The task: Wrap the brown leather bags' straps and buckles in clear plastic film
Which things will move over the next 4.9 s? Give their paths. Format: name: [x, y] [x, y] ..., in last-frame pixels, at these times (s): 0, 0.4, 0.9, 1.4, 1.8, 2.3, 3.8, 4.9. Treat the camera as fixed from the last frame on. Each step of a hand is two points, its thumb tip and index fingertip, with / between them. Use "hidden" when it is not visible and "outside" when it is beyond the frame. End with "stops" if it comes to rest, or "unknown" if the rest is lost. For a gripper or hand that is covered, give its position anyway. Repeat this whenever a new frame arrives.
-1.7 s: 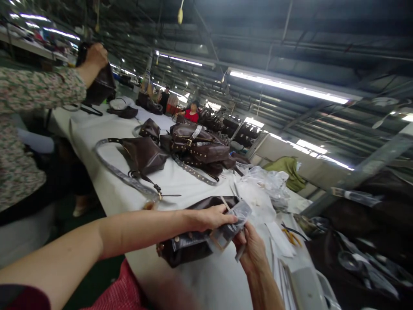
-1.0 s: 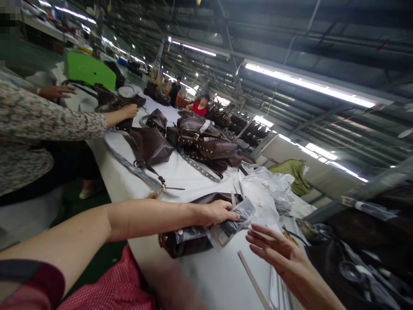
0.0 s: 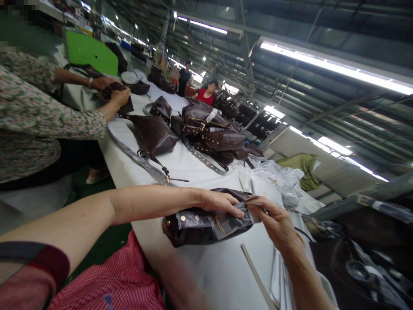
brown and white paper strip: [252, 212] [248, 212] [248, 207] [250, 203] [246, 197] [250, 202] [246, 217] [242, 228]
left hand: [249, 221]/[243, 217] [241, 218]/[240, 218] [244, 215]/[244, 211] [244, 212]/[241, 206] [242, 216]/[245, 214] [244, 206]/[244, 206] [239, 199]/[237, 196] [238, 206]/[240, 204]
right hand: [250, 207]/[247, 210] [245, 207]/[240, 210] [250, 205]/[245, 203] [254, 218]/[250, 214] [250, 216]/[247, 218] [249, 204]/[246, 203] [253, 218]/[251, 218] [239, 210]/[243, 206]

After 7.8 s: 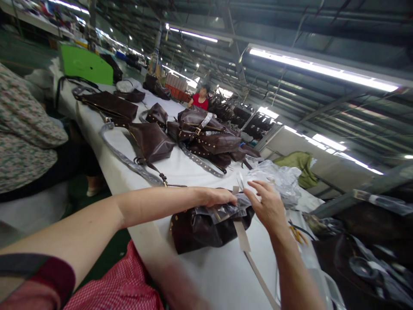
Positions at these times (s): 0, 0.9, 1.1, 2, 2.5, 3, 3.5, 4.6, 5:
brown and white paper strip: [241, 232] [242, 224] [245, 212] [237, 199] [233, 199] [233, 197] [233, 199] [227, 204] [229, 204]
left hand: [237, 208]/[235, 209] [233, 205]/[232, 208] [234, 208]/[233, 211] [233, 211]/[234, 212] [229, 206]/[231, 207] [229, 208]/[231, 209] [230, 207]/[231, 208] [225, 206]/[225, 207] [225, 206]/[226, 207]
right hand: [248, 191]/[245, 189] [247, 228]/[241, 220] [246, 216]/[243, 216] [233, 202]/[233, 202] [230, 196]/[233, 202] [232, 195]/[235, 184] [233, 197]/[230, 196] [232, 212]/[226, 204] [231, 210]/[227, 202]

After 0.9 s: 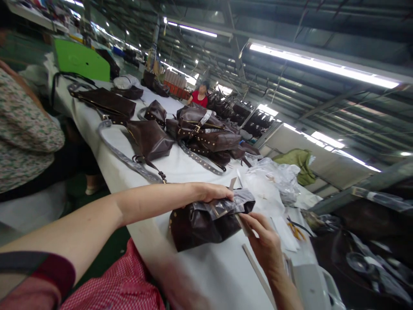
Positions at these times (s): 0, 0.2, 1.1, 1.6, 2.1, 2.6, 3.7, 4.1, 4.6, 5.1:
brown and white paper strip: [242, 222] [245, 210] [237, 197] [233, 198] [232, 195] [233, 197] [227, 203] stops
left hand: [233, 203]/[232, 206] [234, 207]/[233, 210] [233, 209]/[234, 210] [229, 205]/[230, 206] [229, 207]/[231, 208] [230, 205]/[231, 206] [225, 205]/[225, 205] stops
right hand: [247, 227]/[241, 218] [246, 214]/[242, 215] [233, 201]/[233, 200] [230, 195]/[233, 200] [232, 194]/[235, 182] [233, 195]/[229, 194] [232, 210]/[226, 202] [231, 208]/[227, 200] [234, 205]/[227, 198] [231, 210]/[225, 203]

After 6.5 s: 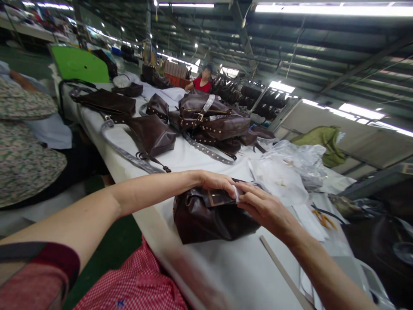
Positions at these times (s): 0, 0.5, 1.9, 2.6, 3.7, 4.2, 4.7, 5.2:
brown and white paper strip: [236, 194] [236, 190] [241, 191] [240, 189] [238, 188] [236, 192] [232, 184] [229, 183]
left hand: [234, 198]/[238, 199] [240, 187]/[235, 195] [240, 194]/[237, 198] [236, 187]/[234, 194] [236, 198]/[237, 198] [233, 201]/[234, 200] [226, 191]/[229, 192] [222, 186]/[225, 187]
right hand: [241, 201]/[238, 203] [242, 199]/[233, 197] [244, 202]/[246, 196] [244, 186]/[236, 183] [241, 189]/[233, 188] [246, 205]/[240, 204] [242, 195]/[238, 196] [237, 194]/[231, 195]

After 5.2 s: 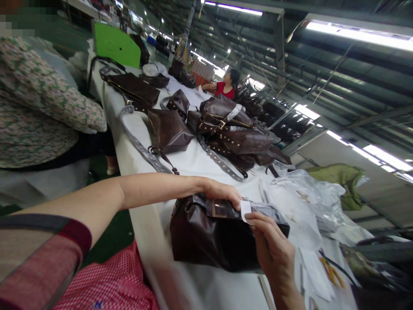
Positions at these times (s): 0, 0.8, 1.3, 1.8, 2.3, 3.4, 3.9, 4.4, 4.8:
dark brown leather bag with plastic-wrapped strap: [223, 234] [223, 238] [222, 239] [212, 227] [221, 236] [223, 236] [220, 233] stops
brown and white paper strip: [246, 210] [252, 223] [252, 216] [249, 209] [257, 220] [253, 219] stops
left hand: [237, 211]/[238, 212] [250, 219]/[244, 223] [251, 220]/[247, 226] [253, 214]/[245, 215] [261, 224]/[249, 226] [252, 224]/[244, 224] [249, 223]/[244, 226] [248, 219]/[242, 220] [251, 224]/[246, 226]
right hand: [253, 226]/[247, 226] [253, 229]/[248, 231] [255, 224]/[252, 226] [272, 231]/[262, 224] outside unknown

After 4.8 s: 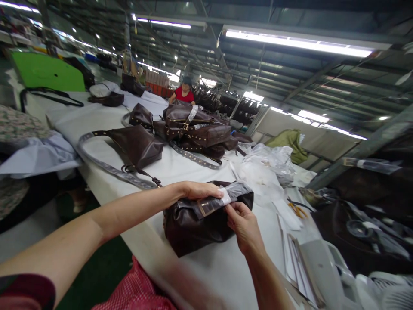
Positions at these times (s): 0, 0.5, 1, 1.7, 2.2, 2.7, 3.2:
dark brown leather bag with plastic-wrapped strap: [205, 218] [206, 219] [206, 220] [214, 223] [215, 223] [212, 223] [210, 222]
brown and white paper strip: [225, 195] [226, 199] [228, 194] [247, 197] [258, 191] [245, 194] [234, 196]
left hand: [224, 198]/[223, 202] [228, 201]/[225, 201] [231, 194]/[227, 196] [189, 207]/[194, 200] [190, 186]/[189, 184] [188, 190]/[188, 185] [187, 190]/[187, 187]
right hand: [225, 203]/[229, 210] [232, 208]/[238, 214] [234, 197]/[237, 214] [250, 203]/[246, 185] [254, 200]/[255, 202] [245, 204]/[240, 193] [244, 210]/[244, 189]

